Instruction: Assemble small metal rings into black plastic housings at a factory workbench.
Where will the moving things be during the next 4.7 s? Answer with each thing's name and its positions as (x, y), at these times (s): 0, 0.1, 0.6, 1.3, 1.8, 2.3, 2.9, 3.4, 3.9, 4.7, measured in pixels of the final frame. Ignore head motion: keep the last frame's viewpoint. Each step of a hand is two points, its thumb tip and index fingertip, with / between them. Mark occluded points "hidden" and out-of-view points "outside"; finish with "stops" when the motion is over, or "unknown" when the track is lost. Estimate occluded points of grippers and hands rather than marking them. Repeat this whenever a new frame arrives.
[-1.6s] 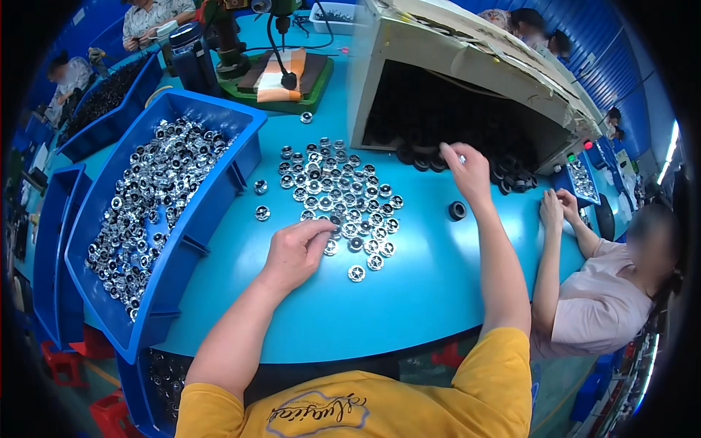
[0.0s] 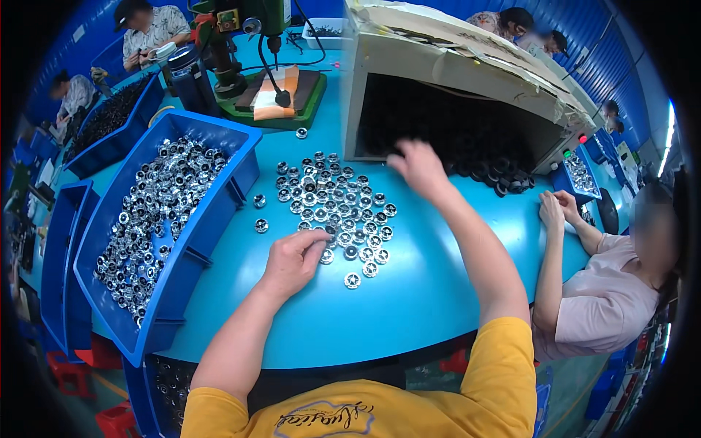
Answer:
right hand: (393, 155)/(398, 137) (414, 89)/(419, 84) (428, 177)/(436, 157) (411, 169)/(410, 153) (421, 169)/(418, 155) (444, 171)/(448, 157) (438, 75)/(448, 62) (447, 97)/(450, 93) (434, 186)/(438, 168) (372, 104)/(376, 92)

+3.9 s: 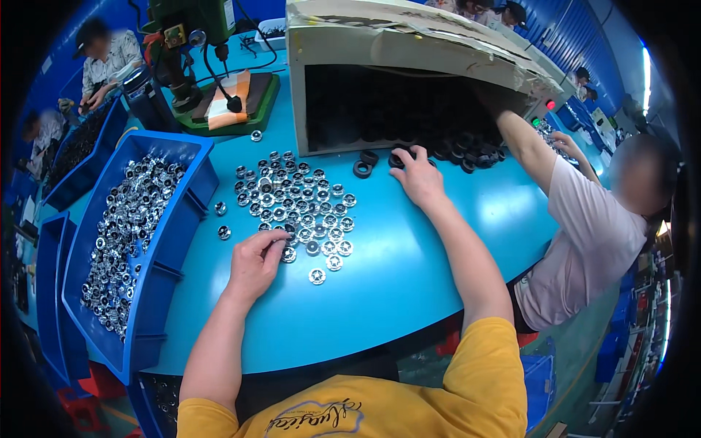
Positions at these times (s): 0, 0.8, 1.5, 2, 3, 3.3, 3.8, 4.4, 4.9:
pair of black ring housings: (365, 164) (365, 164) (365, 164) (365, 164) (365, 164) (365, 164) (364, 168) (361, 109) hidden
right hand: (396, 171)/(398, 153) (323, 98)/(325, 85) (404, 72)/(406, 62) (408, 90)/(404, 83) (454, 105)/(465, 105) (372, 157)/(380, 140) (355, 174)/(368, 162) (357, 109)/(362, 91) (339, 93)/(341, 81)

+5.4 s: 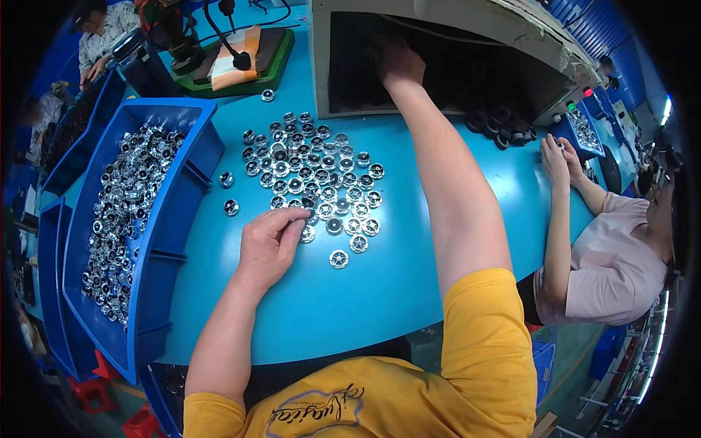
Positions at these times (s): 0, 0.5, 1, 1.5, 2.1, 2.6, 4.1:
black ring housing: hidden hidden hidden hidden (351, 107) (367, 108) (351, 179)
chrome metal ring: hidden hidden hidden hidden hidden (322, 211) (383, 163)
left hand: (297, 222)/(304, 215) (297, 223)/(303, 216) (295, 222)/(300, 214) (295, 223)/(299, 214) (296, 223)/(301, 214) (310, 213)/(315, 205) (328, 179)/(350, 186)
right hand: (368, 50)/(375, 43) (387, 76)/(393, 76) (393, 119)/(400, 117) (340, 83)/(333, 55) (338, 115)/(349, 109) (362, 119)/(373, 117) (386, 167)/(375, 146)

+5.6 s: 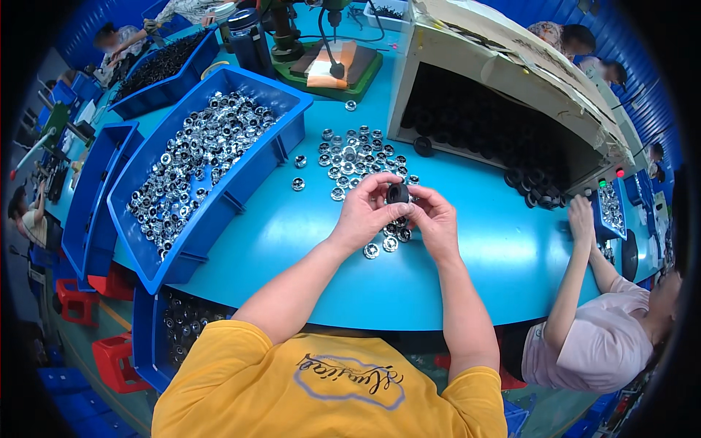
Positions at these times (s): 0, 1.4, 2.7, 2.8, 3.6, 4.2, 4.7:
black ring housing: (398, 195) (398, 197) (390, 196) (390, 196) (402, 204) (407, 205) (396, 209)
left hand: (403, 206)/(399, 181) (395, 195)/(406, 190) (394, 197)/(394, 187) (394, 196)/(394, 187) (403, 219)/(410, 186) (402, 222)/(406, 193) (396, 223)/(408, 196)
right hand: (404, 207)/(405, 191) (398, 211)/(407, 195) (394, 216)/(399, 190) (393, 215)/(399, 190) (405, 204)/(400, 197) (399, 207)/(399, 203) (395, 209)/(392, 199)

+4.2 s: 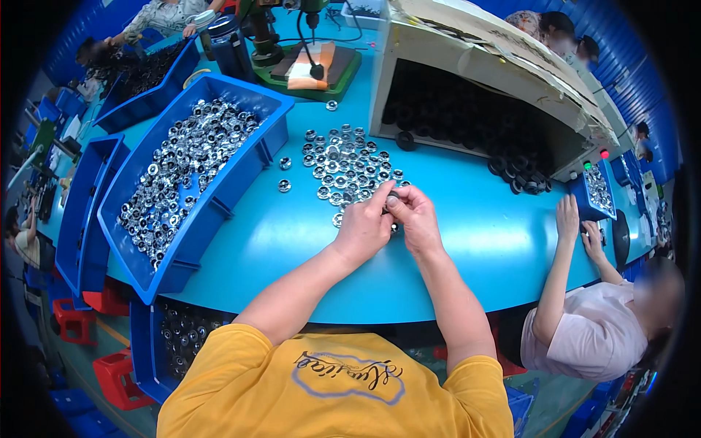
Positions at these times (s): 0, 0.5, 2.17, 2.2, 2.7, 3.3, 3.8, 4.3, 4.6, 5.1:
left hand: (387, 215)/(390, 186) (382, 216)/(392, 189) (383, 210)/(388, 184) (385, 211)/(389, 185) (384, 195)/(392, 183) (380, 192)/(391, 183) (392, 215)/(395, 184) stops

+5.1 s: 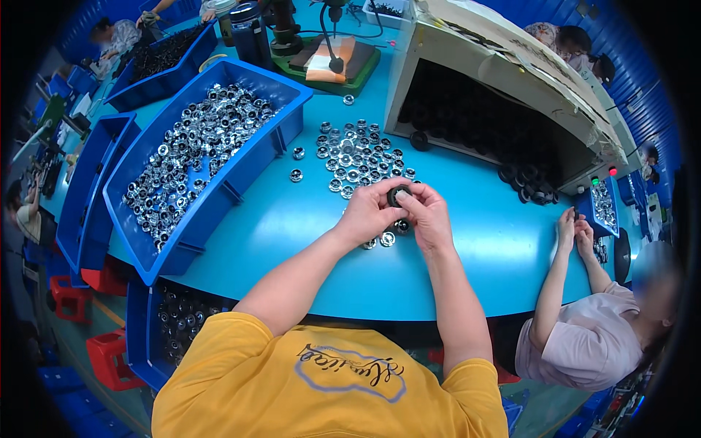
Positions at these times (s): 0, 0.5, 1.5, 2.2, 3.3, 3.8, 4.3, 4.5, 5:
black ring housing: (399, 196) (397, 196) (403, 201) (400, 192) (395, 189) (395, 190) (316, 192) (227, 202) (229, 225)
chrome metal ring: hidden hidden hidden (402, 192) (397, 189) (396, 190) (314, 206) (286, 212) (229, 225)
left hand: (404, 214)/(408, 185) (404, 211)/(406, 183) (401, 209)/(415, 183) (400, 211)/(408, 179) (397, 207)/(402, 175) (399, 208)/(403, 177) (319, 209)/(320, 177) (240, 225)/(245, 201) (283, 229)/(291, 208)
right hand: (400, 195)/(402, 190) (401, 193)/(400, 187) (405, 199)/(403, 186) (408, 197)/(404, 184) (408, 194)/(401, 181) (408, 195)/(403, 181) (442, 177)/(440, 171) (439, 177)/(437, 172) (421, 151)/(425, 142)

